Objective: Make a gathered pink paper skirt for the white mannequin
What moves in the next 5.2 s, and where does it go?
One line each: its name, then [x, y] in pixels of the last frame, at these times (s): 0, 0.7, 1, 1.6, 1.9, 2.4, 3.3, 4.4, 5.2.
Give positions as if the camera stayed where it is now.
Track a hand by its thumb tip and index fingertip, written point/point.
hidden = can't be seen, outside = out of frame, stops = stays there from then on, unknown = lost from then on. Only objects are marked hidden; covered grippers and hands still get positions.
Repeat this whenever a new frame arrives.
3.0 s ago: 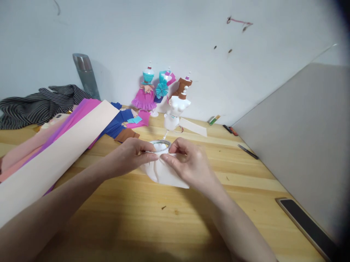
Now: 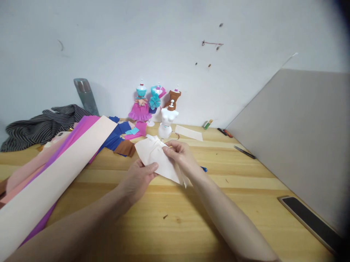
pale pink gathered paper skirt: [159, 158] [156, 161] [155, 162] [151, 172] [149, 178] [154, 174] [150, 174] [148, 177] [147, 174]
left hand: [162, 160]/[161, 150] [144, 147]/[148, 141] [139, 143]/[145, 144] [131, 135]/[135, 140] [140, 151]/[142, 155] [141, 156]/[141, 161] [137, 151]/[142, 151] [149, 162]/[143, 168] [146, 160]/[144, 166]
right hand: [162, 148]/[162, 151] [162, 148]/[163, 152] [161, 149]/[162, 152] [156, 159]/[157, 162] [155, 164]/[154, 167] [157, 160]/[157, 163] [156, 162]/[156, 166] [152, 163]/[156, 148] [157, 163]/[155, 167]

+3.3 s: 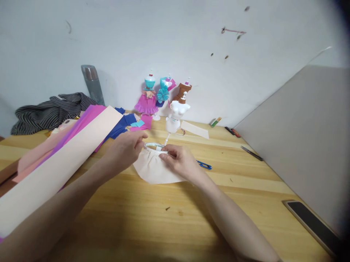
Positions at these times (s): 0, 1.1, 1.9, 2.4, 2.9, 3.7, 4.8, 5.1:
left hand: [144, 143]/[148, 143] [155, 154]/[149, 160] [152, 152]/[150, 158] [153, 152]/[150, 159] [153, 153]/[150, 158] [152, 152]/[149, 158] stops
right hand: [162, 155]/[162, 159] [158, 156]/[163, 141] [164, 156]/[162, 160] [161, 159]/[161, 165] [161, 155]/[164, 161] [160, 156]/[159, 161] [160, 155]/[163, 160] [160, 154]/[164, 159]

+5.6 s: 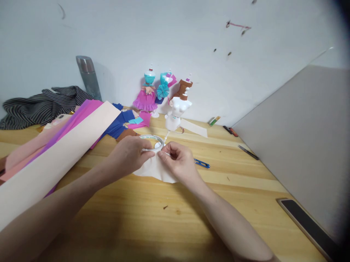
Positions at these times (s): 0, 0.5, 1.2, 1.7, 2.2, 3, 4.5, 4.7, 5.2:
thin white tape roll: [151, 143] [151, 144] [152, 144] [151, 143] [151, 143] [158, 141] [148, 140] [149, 142] [150, 144]
left hand: [151, 152]/[146, 159] [152, 153]/[146, 161] [152, 152]/[149, 158] [152, 151]/[149, 157] [152, 152]/[149, 157] [157, 150]/[155, 156] [147, 150]/[145, 154] stops
right hand: [159, 152]/[164, 158] [161, 155]/[166, 161] [160, 156]/[162, 161] [160, 158]/[161, 163] [160, 154]/[164, 159] [160, 151]/[167, 156] [166, 153]/[167, 158] [166, 155]/[166, 158] [166, 157]/[162, 151]

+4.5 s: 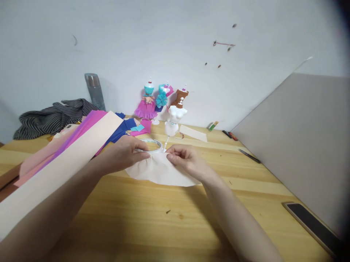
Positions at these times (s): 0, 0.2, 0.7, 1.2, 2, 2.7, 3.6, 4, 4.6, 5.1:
pale pink gathered paper skirt: [159, 170] [157, 168] [159, 168] [148, 156] [144, 159] [151, 158] [150, 160] [147, 157] [138, 170] [143, 170]
left hand: [149, 154]/[147, 158] [149, 155]/[146, 159] [149, 155]/[145, 159] [137, 143]/[136, 147] [139, 142]/[137, 147] [149, 144]/[147, 149] [150, 142]/[149, 149] [146, 140]/[143, 148] [143, 144]/[135, 154] [146, 153]/[141, 156]
right hand: [166, 156]/[167, 161] [166, 158]/[167, 161] [166, 160]/[163, 155] [140, 197]/[131, 190] [158, 167]/[162, 179] [154, 169]/[151, 149] [152, 165]/[157, 144] [151, 168]/[154, 149] [168, 233]/[171, 236] [167, 159]/[163, 157]

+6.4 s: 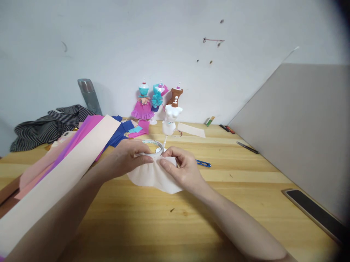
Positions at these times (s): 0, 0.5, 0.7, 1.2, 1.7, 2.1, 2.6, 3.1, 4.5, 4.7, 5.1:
pale pink gathered paper skirt: [154, 174] [155, 173] [155, 173] [159, 174] [156, 169] [151, 169] [154, 168] [155, 168] [157, 151] [154, 155] [151, 162]
left hand: [153, 157]/[147, 161] [153, 158]/[148, 161] [154, 160]/[148, 162] [156, 159]/[148, 164] [153, 157]/[147, 161] [154, 157]/[146, 162] [152, 157]/[148, 160] [154, 158]/[147, 162] [105, 134]/[124, 137] [131, 151]/[141, 153] [150, 174]/[149, 176]
right hand: [160, 161]/[161, 164] [158, 160]/[165, 162] [158, 159]/[166, 163] [157, 159]/[167, 163] [162, 157]/[168, 163] [160, 160]/[158, 165] [159, 160]/[160, 165] [160, 157]/[164, 162] [168, 146]/[168, 149] [163, 149]/[164, 152] [159, 152]/[159, 154]

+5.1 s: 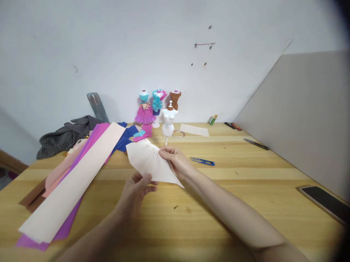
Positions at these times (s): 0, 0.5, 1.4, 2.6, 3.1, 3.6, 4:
pale pink gathered paper skirt: [151, 162] [150, 166] [149, 168] [144, 170] [147, 179] [149, 177] [149, 178]
left hand: [151, 172]/[150, 174] [144, 172]/[141, 176] [132, 171]/[133, 170] [121, 168]/[115, 169] [151, 161]/[149, 163] [152, 160]/[142, 165] [155, 161]/[144, 169]
right hand: [158, 152]/[159, 154] [157, 154]/[157, 156] [155, 156]/[157, 160] [153, 160]/[155, 163] [153, 165]/[153, 168] [157, 161]/[154, 158] [156, 164]/[156, 156]

